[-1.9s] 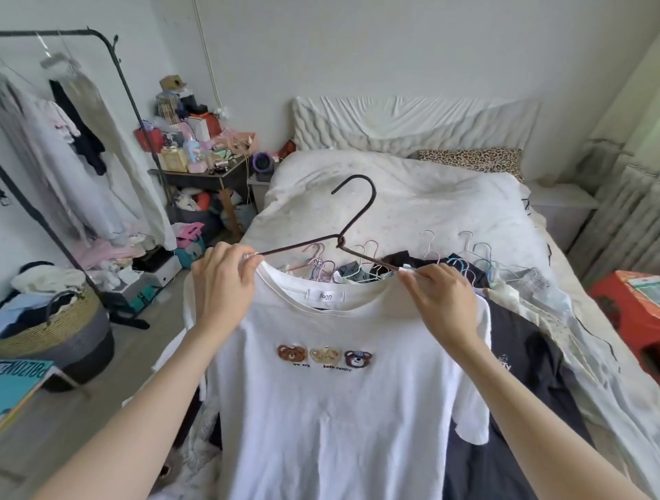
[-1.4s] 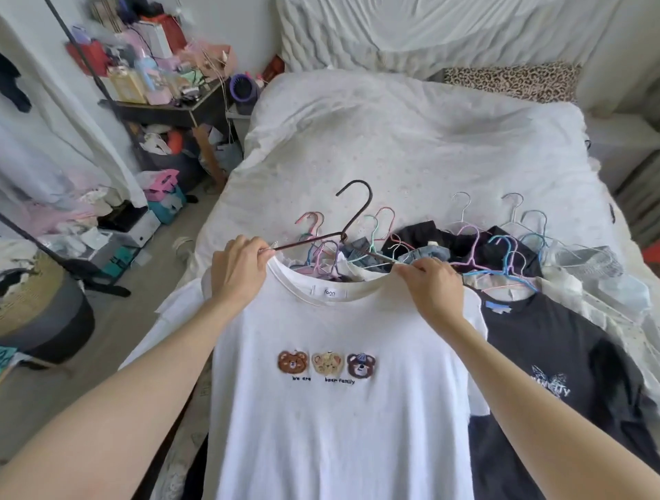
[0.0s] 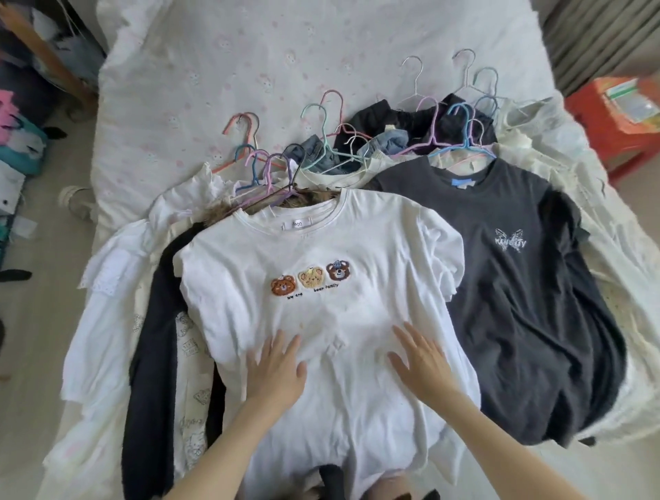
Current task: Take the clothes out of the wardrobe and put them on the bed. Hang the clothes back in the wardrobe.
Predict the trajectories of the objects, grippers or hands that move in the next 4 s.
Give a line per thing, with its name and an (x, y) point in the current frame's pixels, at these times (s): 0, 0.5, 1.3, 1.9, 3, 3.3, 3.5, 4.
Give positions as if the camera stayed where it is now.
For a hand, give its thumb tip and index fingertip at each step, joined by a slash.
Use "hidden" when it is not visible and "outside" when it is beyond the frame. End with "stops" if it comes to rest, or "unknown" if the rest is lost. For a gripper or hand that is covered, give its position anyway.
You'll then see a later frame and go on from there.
black butterfly T-shirt on blue hanger: (516, 289) (516, 289) (516, 289) (516, 289) (544, 235) (648, 215) outside outside
left hand: (302, 352)/(297, 325) (508, 310)/(494, 276) (530, 262)/(521, 237) (471, 261)/(460, 234) (470, 188)/(470, 169) (529, 129)/(513, 122) (617, 92)/(607, 85) outside
right hand: (389, 348)/(394, 319) (612, 341)/(627, 307) (620, 243)/(617, 223) (522, 180)/(524, 171) (556, 156)/(549, 160) outside/(654, 137) outside outside

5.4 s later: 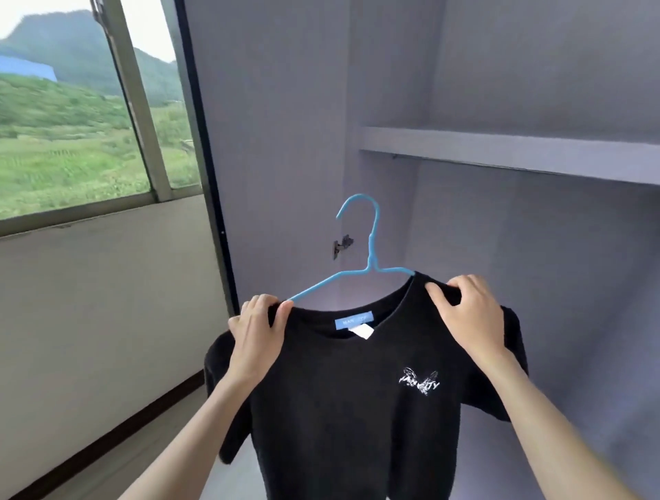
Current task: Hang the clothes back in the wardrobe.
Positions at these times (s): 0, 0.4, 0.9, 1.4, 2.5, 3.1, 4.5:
black butterfly T-shirt on blue hanger: (356, 407) (418, 361) (420, 285) (392, 253) (379, 233) (371, 234) (343, 294)
left hand: (285, 298)/(283, 307) (357, 282)/(355, 272) (369, 179)/(372, 162) (381, 145)/(384, 126) (383, 147)/(384, 126) (382, 148)/(384, 128) (184, 398)/(158, 381)
right hand: (430, 284)/(446, 292) (477, 271)/(497, 290) (432, 236)/(429, 241) (406, 196)/(404, 198) (387, 186)/(387, 185) (374, 196)/(372, 200) (216, 350)/(203, 321)

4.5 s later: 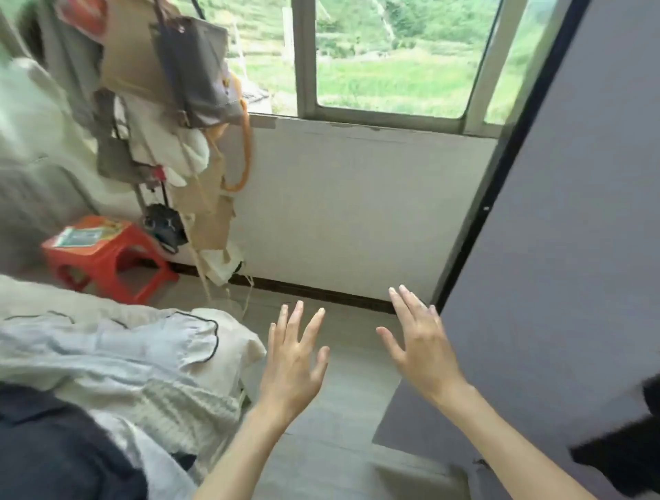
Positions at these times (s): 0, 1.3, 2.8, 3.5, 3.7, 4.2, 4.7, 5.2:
black long-sleeve top on pink hanger: hidden outside outside outside outside (104, 298) (322, 412) outside
left hand: (323, 348)/(321, 313) outside outside outside outside (77, 158)/(95, 155) (303, 217)/(308, 227) (462, 276)/(459, 288)
right hand: (379, 333)/(390, 292) outside outside (3, 211)/outside (58, 180)/(55, 173) (267, 201)/(275, 192) (582, 356)/(590, 327) outside

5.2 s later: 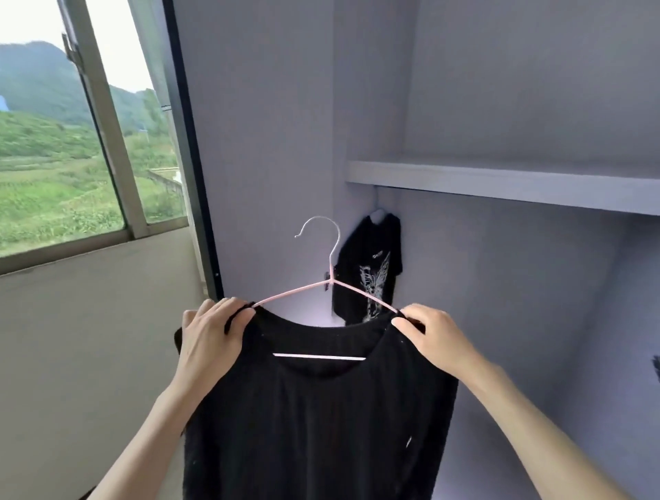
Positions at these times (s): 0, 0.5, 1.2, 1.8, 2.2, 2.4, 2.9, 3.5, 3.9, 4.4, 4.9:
black long-sleeve top on pink hanger: (320, 423) (417, 423) (447, 294) (419, 278) (407, 281) (406, 283) (422, 286) stops
left hand: (245, 307)/(247, 316) (356, 324)/(361, 306) (407, 192)/(407, 167) (408, 187)/(412, 165) (406, 191)/(411, 165) (402, 196)/(410, 168) (354, 272)/(352, 252) (193, 481)/(162, 451) unknown
right hand: (393, 317)/(397, 333) (485, 330)/(491, 348) (456, 248)/(452, 251) (435, 237)/(431, 238) (419, 236)/(422, 237) (420, 239)/(426, 235) (378, 265)/(380, 245) (220, 432)/(203, 406) unknown

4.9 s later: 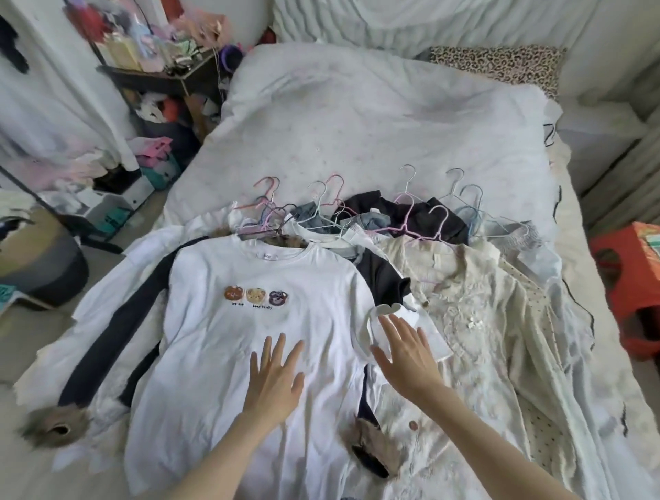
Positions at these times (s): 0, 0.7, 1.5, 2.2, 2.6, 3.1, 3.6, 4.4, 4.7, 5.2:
white bear-print T-shirt on dark hanger: (253, 350) (253, 350) (268, 329) (399, 427) outside hidden hidden hidden hidden hidden
left hand: (300, 368)/(299, 337) (273, 311)/(275, 297) (244, 260)/(251, 249) (427, 263)/(416, 264) unknown
right hand: (372, 340)/(380, 307) (320, 254)/(328, 247) (319, 249)/(327, 257) (648, 472)/(657, 494) unknown

